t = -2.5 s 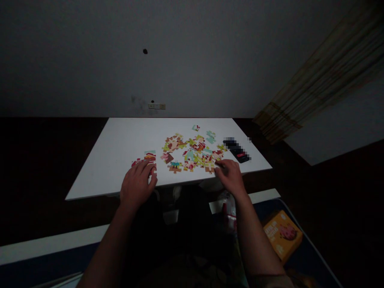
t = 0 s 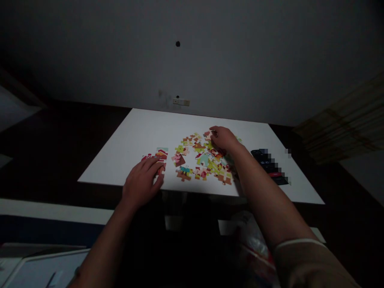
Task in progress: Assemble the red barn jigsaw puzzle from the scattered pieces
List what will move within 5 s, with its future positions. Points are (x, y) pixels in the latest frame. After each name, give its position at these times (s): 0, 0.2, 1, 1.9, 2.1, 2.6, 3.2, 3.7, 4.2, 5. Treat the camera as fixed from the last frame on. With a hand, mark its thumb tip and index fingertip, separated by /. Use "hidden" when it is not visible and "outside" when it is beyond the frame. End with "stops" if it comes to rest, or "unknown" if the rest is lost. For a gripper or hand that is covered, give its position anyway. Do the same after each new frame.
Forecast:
left hand: (162, 174)/(166, 163) (164, 174)/(167, 163) (160, 179)/(163, 167) (159, 180)/(164, 169) (159, 181)/(163, 169) (155, 182)/(160, 171) (158, 180)/(163, 168) (161, 178)/(165, 166) stops
right hand: (213, 136)/(210, 131) (214, 137)/(211, 134) (212, 162)/(206, 157) (210, 172)/(203, 168) (201, 169)/(197, 165) (173, 165)/(178, 158) (175, 168)/(175, 161) (180, 202)/(177, 184) (215, 175)/(216, 165) (209, 173)/(208, 163)

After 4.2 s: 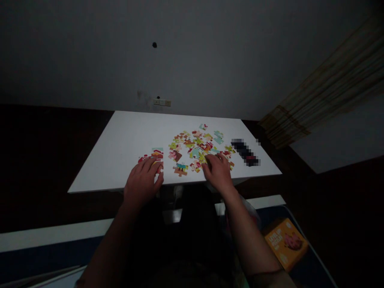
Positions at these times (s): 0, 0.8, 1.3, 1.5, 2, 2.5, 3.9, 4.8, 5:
teal and brown puzzle piece: (181, 169) (181, 169) (181, 169) (181, 169) (181, 169) (181, 169) (181, 169) (171, 168) (171, 169)
pink, white and green puzzle piece: (196, 166) (196, 166) (194, 169) (188, 167) stops
left hand: (162, 173)/(164, 162) (162, 172)/(164, 162) (163, 172)/(166, 162) (164, 172)/(165, 161) (163, 172)/(165, 161) (163, 171)/(164, 161) (153, 174)/(155, 160) (150, 193)/(154, 180) (151, 194)/(154, 180)
right hand: (207, 164)/(207, 156) (202, 163)/(200, 156) (199, 168)/(196, 167) (193, 178)/(189, 173) (209, 176)/(207, 168) (214, 180)/(210, 175) (208, 173)/(209, 166) (173, 174)/(171, 163) (174, 175)/(171, 166)

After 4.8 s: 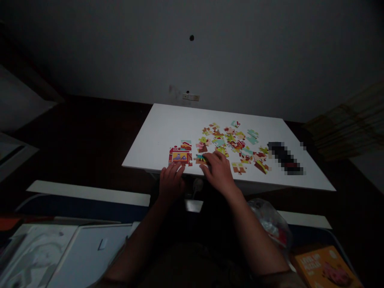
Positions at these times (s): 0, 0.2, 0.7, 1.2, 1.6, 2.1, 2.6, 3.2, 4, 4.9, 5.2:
teal and brown puzzle piece: (201, 159) (201, 160) (200, 161) (200, 161) (200, 161) (200, 161) (200, 161) (203, 160) (212, 163) stops
pale blue and green puzzle piece: (219, 142) (219, 142) (219, 142) (219, 142) (219, 142) (219, 142) (219, 142) (219, 142) (220, 140) (184, 145) (184, 148)
left hand: (180, 179)/(184, 168) (181, 179)/(185, 168) (181, 179)/(184, 168) (182, 178)/(184, 168) (179, 176)/(181, 166) (180, 174)/(179, 163) (180, 173)/(178, 163) (179, 172)/(178, 163) (177, 176)/(179, 164) (173, 181)/(177, 166) (175, 181)/(177, 166)
right hand: (203, 166)/(203, 155) (204, 166)/(202, 158) (204, 165)/(201, 156) (204, 166)/(200, 156) (237, 160)/(233, 154) (231, 166)/(225, 165) (229, 167)/(230, 173) (209, 170)/(202, 161) (219, 143)/(220, 133) (184, 152)/(177, 144) (184, 150)/(182, 144)

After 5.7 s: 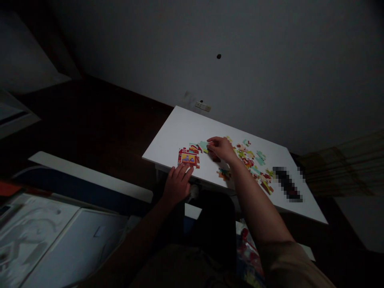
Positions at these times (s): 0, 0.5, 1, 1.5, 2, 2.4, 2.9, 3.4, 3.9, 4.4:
red barn roof puzzle piece: (251, 161) (251, 161) (251, 161) (251, 161) (251, 161) (251, 161) (251, 161) (250, 161) (249, 160) (232, 152)

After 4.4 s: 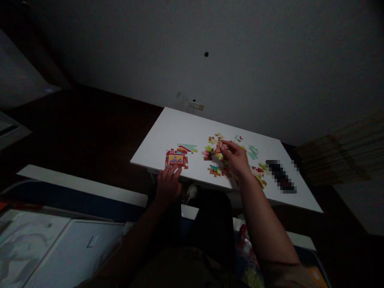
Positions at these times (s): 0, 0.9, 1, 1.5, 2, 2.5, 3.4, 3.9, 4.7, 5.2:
red barn roof puzzle piece: (220, 150) (193, 155) (194, 155) (193, 156) (194, 156) (192, 153) stops
right hand: (221, 148)/(222, 142) (196, 157)/(197, 149) (196, 157)/(197, 149) (197, 157)/(197, 151) (196, 156)/(193, 152) (192, 154)/(190, 148) (196, 161)/(191, 155) (195, 162)/(191, 158) (193, 158)/(194, 155) (192, 157)/(192, 155)

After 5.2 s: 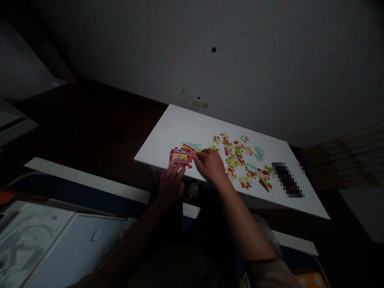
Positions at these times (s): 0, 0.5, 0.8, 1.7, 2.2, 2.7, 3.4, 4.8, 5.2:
red barn door puzzle piece: hidden hidden hidden (246, 159) (246, 159) (245, 157) (197, 161) stops
left hand: (180, 181)/(185, 169) (181, 181)/(185, 169) (181, 180)/(185, 169) (185, 177)/(183, 167) stops
right hand: (196, 157)/(197, 155) (203, 163)/(200, 155) (239, 169)/(232, 163) (257, 177)/(251, 178) (255, 166)/(252, 163) (246, 157)/(247, 156) (203, 162)/(200, 158) (222, 181)/(218, 176) (233, 185)/(229, 178)

